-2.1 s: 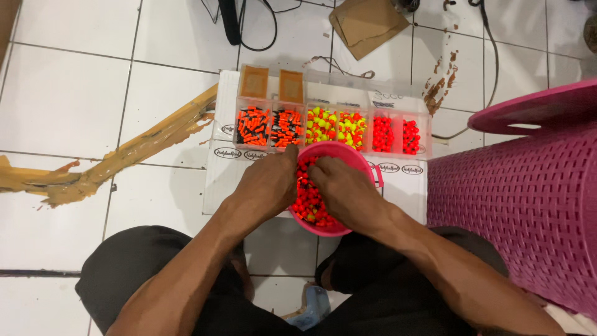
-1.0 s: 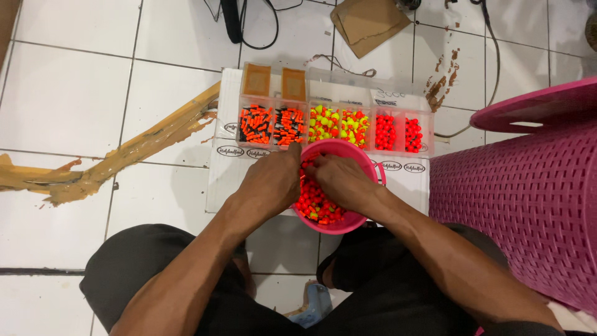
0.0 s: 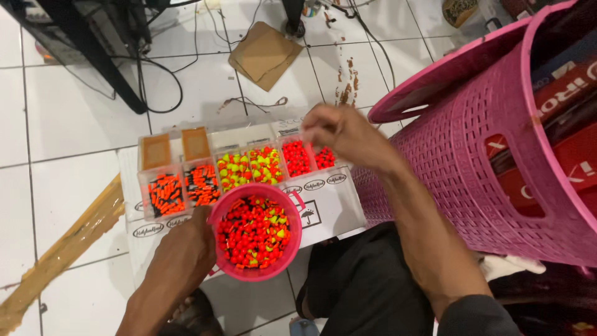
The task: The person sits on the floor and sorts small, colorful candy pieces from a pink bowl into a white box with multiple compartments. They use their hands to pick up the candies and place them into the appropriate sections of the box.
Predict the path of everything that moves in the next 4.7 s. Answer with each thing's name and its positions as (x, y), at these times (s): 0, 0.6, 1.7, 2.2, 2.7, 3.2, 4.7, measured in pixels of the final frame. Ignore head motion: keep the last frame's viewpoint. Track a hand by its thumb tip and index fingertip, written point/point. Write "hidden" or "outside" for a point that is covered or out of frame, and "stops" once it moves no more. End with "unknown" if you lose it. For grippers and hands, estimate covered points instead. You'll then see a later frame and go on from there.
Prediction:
left hand: (211, 230)/(214, 224) (212, 226)/(217, 214) (214, 230)/(215, 220) (209, 233)/(211, 224) (205, 214)/(211, 198) (224, 210)/(221, 212) (241, 227)/(240, 230)
right hand: (308, 134)/(306, 139) (341, 147)/(333, 155) (322, 132)/(319, 134) (257, 220)/(246, 218) (239, 222)/(238, 221) (248, 221)/(241, 221) (333, 153)/(328, 152)

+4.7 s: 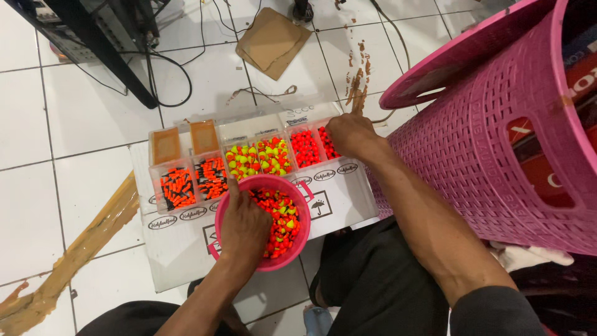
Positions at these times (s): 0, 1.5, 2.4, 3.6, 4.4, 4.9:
left hand: (250, 220)/(249, 224) (253, 206)/(256, 203) (253, 235)/(258, 224) (251, 237)/(256, 224) (215, 192)/(218, 189) (239, 221)/(246, 215)
right hand: (342, 143)/(337, 142) (265, 207)/(255, 200) (328, 137)/(314, 137) (348, 143)/(338, 146) (276, 171)/(265, 171) (270, 215)/(271, 214)

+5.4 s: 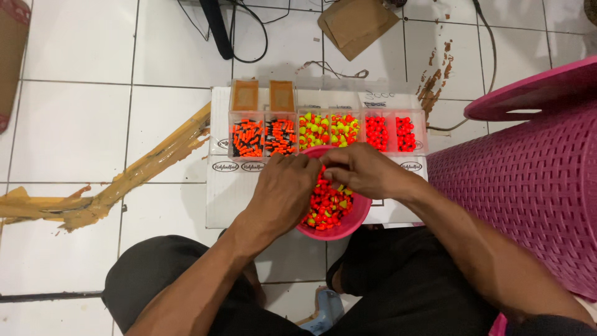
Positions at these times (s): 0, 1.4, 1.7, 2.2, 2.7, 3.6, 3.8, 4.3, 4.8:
left hand: (303, 177)/(315, 170) (331, 178)/(338, 163) (336, 196)/(334, 189) (326, 197)/(322, 192) (322, 194)/(317, 196) (304, 168)/(306, 166) (305, 169)/(308, 167) (313, 176)/(314, 173) (306, 174)/(324, 172)
right hand: (326, 175)/(317, 177) (401, 111)/(396, 119) (449, 123)/(431, 132) (422, 130)/(414, 128) (412, 125)/(410, 121) (335, 199)/(329, 200) (325, 194)/(327, 195) (322, 191)/(324, 186) (333, 179)/(337, 187)

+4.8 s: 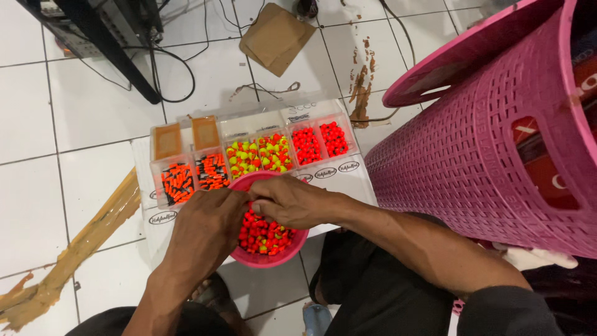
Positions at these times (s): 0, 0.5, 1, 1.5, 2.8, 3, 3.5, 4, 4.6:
small red candy piece: (250, 204) (308, 129) hidden hidden hidden hidden hidden hidden hidden
left hand: (231, 209)/(248, 202) (252, 207)/(247, 203) (255, 212)/(252, 205) (250, 210)/(245, 207) (212, 221)/(224, 203) (211, 222)/(223, 205) (215, 227)/(223, 203) stops
right hand: (258, 207)/(264, 213) (310, 133)/(298, 128) (346, 138)/(334, 143) (341, 138)/(333, 147) (276, 220)/(270, 215) (263, 231)/(256, 224) (272, 218)/(267, 214) (256, 222)/(257, 222) (260, 217)/(251, 220)

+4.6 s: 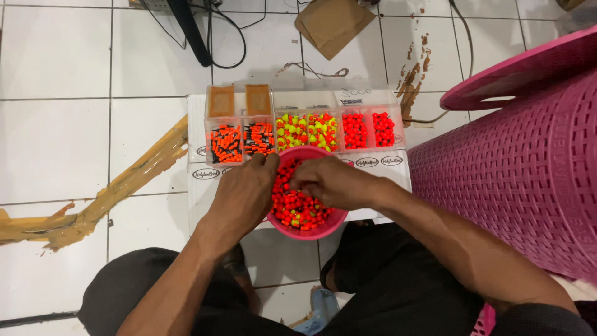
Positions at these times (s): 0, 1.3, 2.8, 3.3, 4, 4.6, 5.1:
small red candy piece: hidden hidden hidden hidden hidden (293, 176) (298, 164)
left hand: (255, 191)/(271, 170) (297, 178)/(302, 175) (256, 181)/(265, 169) (260, 182)/(264, 169) (260, 184)/(265, 169) (275, 171)/(280, 166) (290, 169)/(292, 169)
right hand: (305, 190)/(295, 191) (387, 125)/(385, 131) (318, 149)/(312, 145) (288, 199)/(284, 200) (288, 204)/(288, 198) (296, 180)/(291, 176) (298, 169)/(293, 159)

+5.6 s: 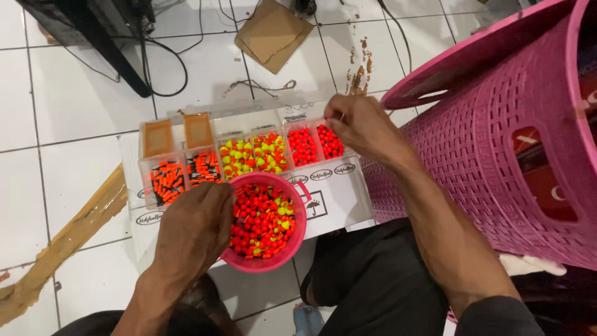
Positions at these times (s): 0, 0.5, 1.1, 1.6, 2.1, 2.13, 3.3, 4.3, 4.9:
small red candy piece: hidden hidden hidden hidden hidden hidden (241, 214) (335, 125) (325, 128)
left hand: (230, 197)/(232, 193) (232, 199)/(233, 191) (225, 198)/(222, 194) (206, 220)/(210, 204) (210, 220)/(211, 204) (209, 220)/(211, 204) (209, 224)/(211, 203) (246, 205)/(245, 201) (247, 207)/(247, 198)
right hand: (329, 121)/(330, 130) (354, 135)/(331, 133) (330, 141)/(330, 144) (271, 221)/(253, 218) (256, 212)/(249, 209) (256, 212)/(249, 209) (252, 215)/(240, 218) (342, 125)/(337, 125) (339, 127)/(331, 135)

